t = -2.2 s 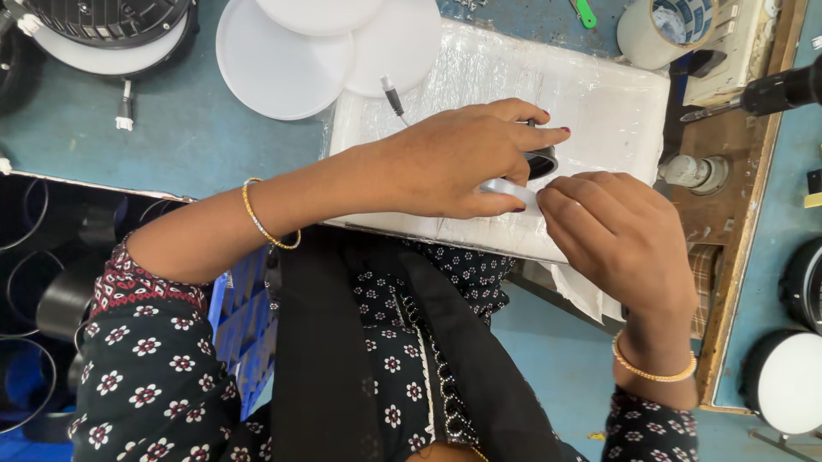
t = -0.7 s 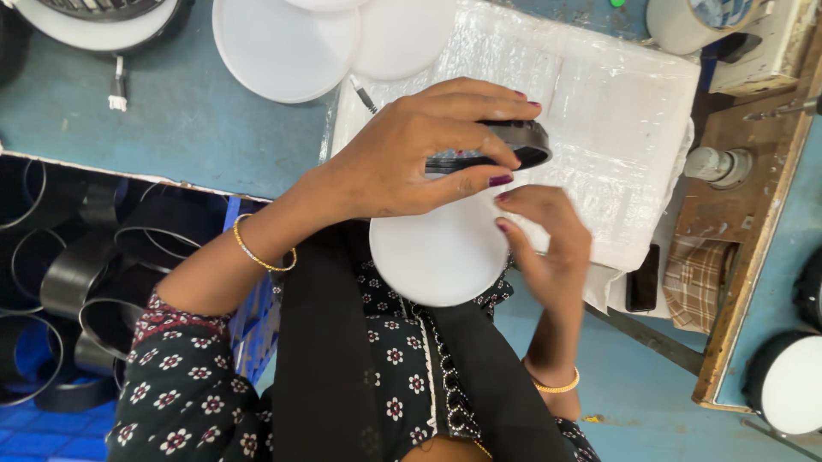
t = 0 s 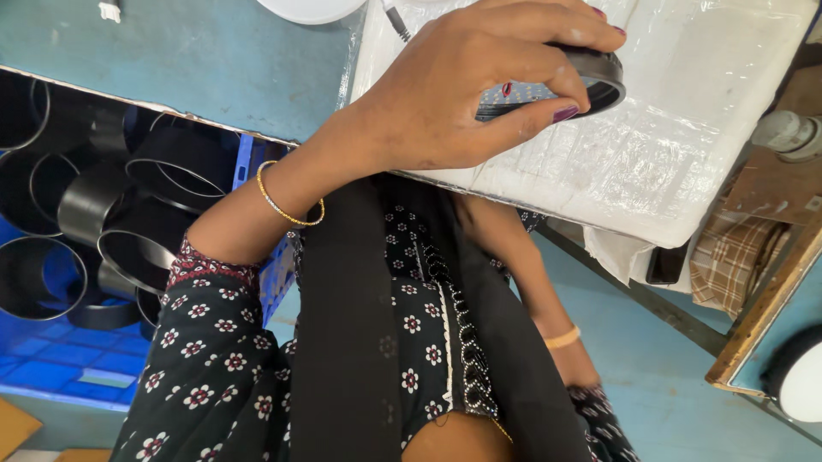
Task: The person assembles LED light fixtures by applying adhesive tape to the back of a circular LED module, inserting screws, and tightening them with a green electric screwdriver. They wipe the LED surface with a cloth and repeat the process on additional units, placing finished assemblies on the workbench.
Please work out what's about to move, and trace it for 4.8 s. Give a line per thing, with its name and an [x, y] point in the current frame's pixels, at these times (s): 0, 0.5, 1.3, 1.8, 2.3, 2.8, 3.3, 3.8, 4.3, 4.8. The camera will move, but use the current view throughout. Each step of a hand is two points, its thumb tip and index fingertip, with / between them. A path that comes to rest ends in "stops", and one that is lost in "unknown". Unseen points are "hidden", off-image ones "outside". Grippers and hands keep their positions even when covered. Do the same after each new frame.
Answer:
black round LED housing: [546, 87] [562, 91] [564, 98] [566, 106] [554, 100] [548, 87] [554, 116] [549, 130] [544, 128] [529, 101]
white diffuser disc: hidden hidden hidden [490, 238] [542, 170] [544, 186] [508, 187] [504, 191] [523, 179] [521, 131]
left hand: [551, 111]/[561, 104] [566, 116]/[570, 105] [577, 121]/[584, 108] [578, 134]/[589, 121] [538, 186]/[525, 166] [536, 143]/[583, 90] [543, 164]/[592, 115] [532, 183]/[575, 135] [526, 178]/[567, 132] [521, 177]/[581, 77]
right hand: [455, 199]/[448, 175] [490, 144]/[497, 126] [438, 141]/[442, 119] [532, 262]/[521, 236] [560, 187]/[580, 155] [609, 229]/[615, 223] [560, 220]/[567, 214] [573, 209]/[574, 199] [572, 181]/[580, 168] [536, 132]/[590, 112]

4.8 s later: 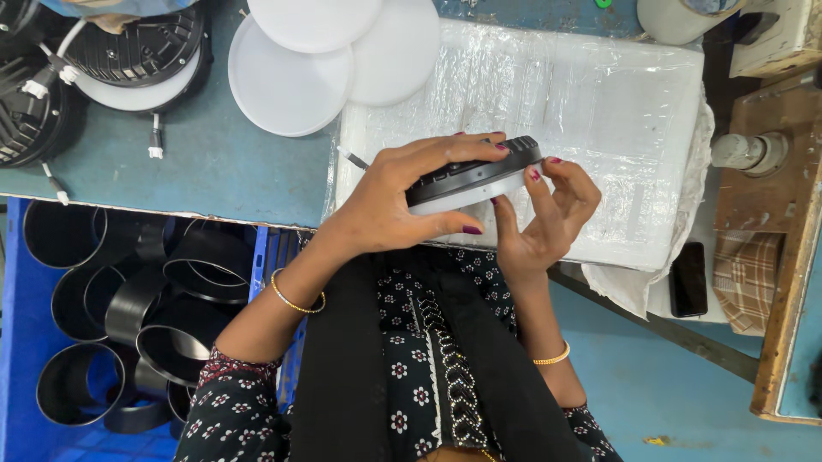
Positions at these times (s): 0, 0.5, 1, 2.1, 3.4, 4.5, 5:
black round LED housing: [473, 171] [483, 191] [484, 193] [489, 168] [499, 163] [492, 155] [490, 161]
small silver screw: hidden hidden hidden hidden [536, 168] [567, 156] [554, 164]
left hand: [476, 229]/[498, 150] [485, 217]/[514, 173] [488, 221]/[487, 163] [489, 199]/[496, 146] [523, 190]/[522, 141] [511, 182]/[508, 135] [505, 188]/[503, 138]
right hand: [492, 191]/[525, 170] [496, 197]/[541, 194] [492, 197]/[549, 193] outside [548, 171]/[541, 165] [579, 165]/[575, 141] [563, 173]/[566, 153]

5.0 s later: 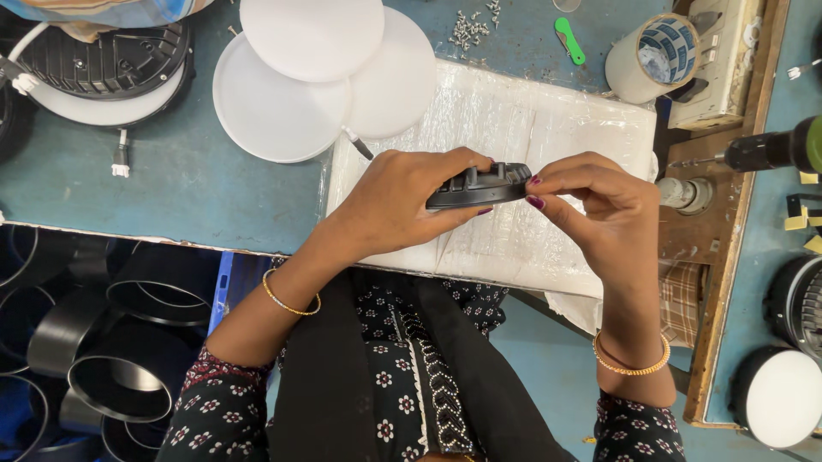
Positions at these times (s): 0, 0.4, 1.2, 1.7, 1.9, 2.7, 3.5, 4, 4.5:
black round LED housing: [473, 187] [476, 191] [493, 189] [497, 189] [498, 188] [494, 187] [494, 191] stops
green electric screwdriver: [786, 149] [786, 149] [786, 149] [786, 149] [786, 149] outside [706, 172] [700, 175] [683, 199]
left hand: [485, 212]/[485, 168] [497, 211]/[497, 174] [514, 209]/[509, 176] [517, 210]/[512, 178] [517, 209]/[513, 176] [507, 208]/[508, 173] [511, 210]/[508, 175] stops
right hand: [534, 201]/[537, 184] [532, 192]/[531, 175] [530, 196]/[554, 178] [545, 199]/[549, 200] [543, 202]/[547, 206] outside outside/[778, 141] outside/[774, 122] outside/[749, 163]

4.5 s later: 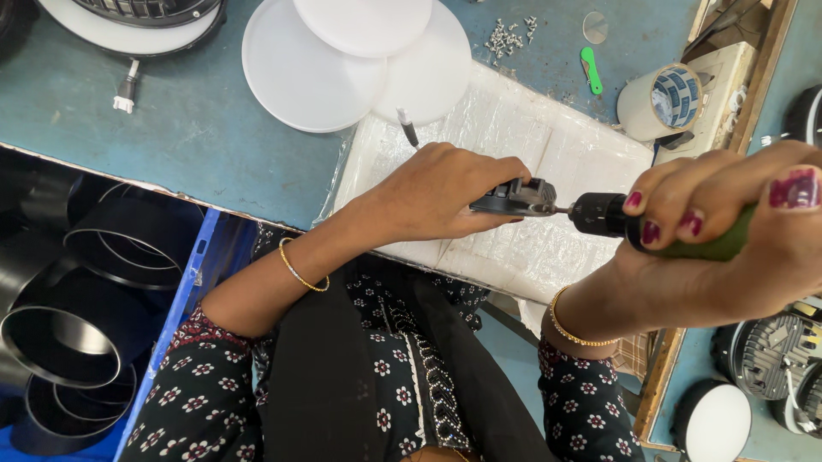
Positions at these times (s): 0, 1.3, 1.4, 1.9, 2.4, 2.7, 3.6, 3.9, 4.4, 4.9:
black round LED housing: [503, 199] [490, 144] [489, 156] [465, 172] [449, 159] [456, 177] [449, 209] [445, 217] [448, 213] [448, 204]
white diffuser disc: hidden [489, 147] [483, 168] [463, 190] [445, 178] [453, 192] hidden hidden hidden hidden
green electric screwdriver: [681, 226] outside stops
small silver screw: hidden hidden hidden hidden hidden hidden [482, 69] [470, 206] [478, 223] [474, 214]
left hand: [517, 221]/[518, 187] [439, 123]/[441, 80] [438, 143]/[442, 79] [423, 174]/[445, 139] [408, 168]/[425, 125] [456, 206]/[476, 154] [449, 234]/[459, 192] [446, 237]/[457, 196] [456, 235]/[459, 201] [458, 230]/[460, 187]
right hand: [808, 206]/[736, 205] [533, 189]/[554, 154] [529, 201]/[557, 161] [497, 216]/[518, 163] [486, 206]/[507, 170] [484, 216]/[500, 174] [483, 69]/[487, 66] [480, 201]/[478, 198] [484, 233]/[477, 224] [484, 220]/[483, 213]

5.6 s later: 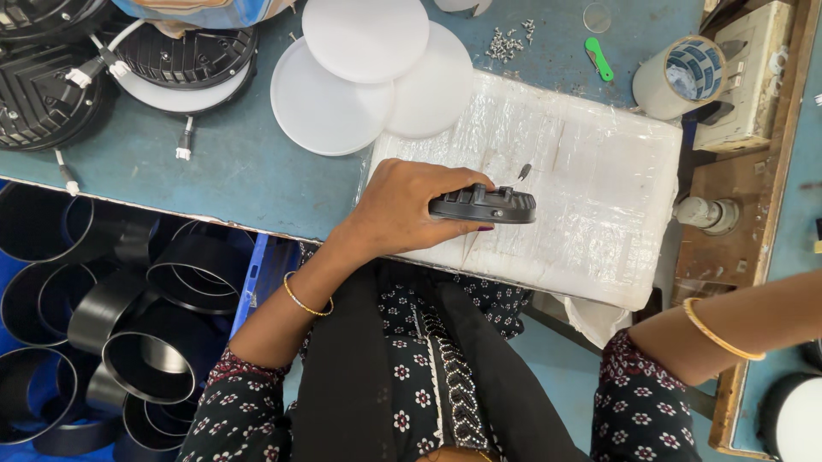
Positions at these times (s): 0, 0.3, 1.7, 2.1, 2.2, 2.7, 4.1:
black round LED housing: [478, 205] [479, 202] [484, 207] [485, 205] [485, 206] [477, 194] [573, 141]
green electric screwdriver: [811, 157] [798, 134] [663, 210] [659, 215] [660, 216] [730, 159] outside
left hand: [485, 232]/[487, 188] [486, 228]/[487, 184] [492, 229]/[496, 190] [496, 228]/[497, 188] [497, 226]/[498, 189] [482, 214]/[481, 173] [428, 160]/[450, 185]

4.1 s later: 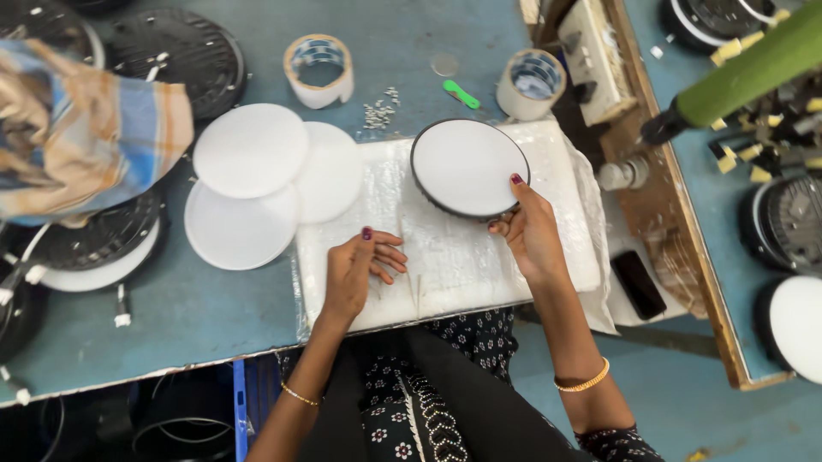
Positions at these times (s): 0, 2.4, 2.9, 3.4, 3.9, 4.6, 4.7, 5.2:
black round LED housing: [469, 172] [438, 40] stops
white diffuser disc: [470, 167] [436, 36] stops
beige and blue checked cloth: [80, 135] [67, 135] [438, 199] [391, 222] [386, 203] [352, 220] [353, 218] [384, 243]
left hand: [366, 231]/[397, 243] [41, 147]/[31, 103] [422, 253]/[408, 193] [341, 184]/[366, 190] [391, 210]/[380, 183] [313, 198]/[344, 195] [321, 192]/[345, 184] [354, 211]/[375, 219]
right hand: [519, 179]/[495, 186] [461, 236]/[454, 213] [415, 298]/[403, 230] [437, 287]/[404, 226] [412, 302]/[396, 215] [511, 246]/[438, 218] [522, 221]/[451, 182] [434, 340]/[369, 308]

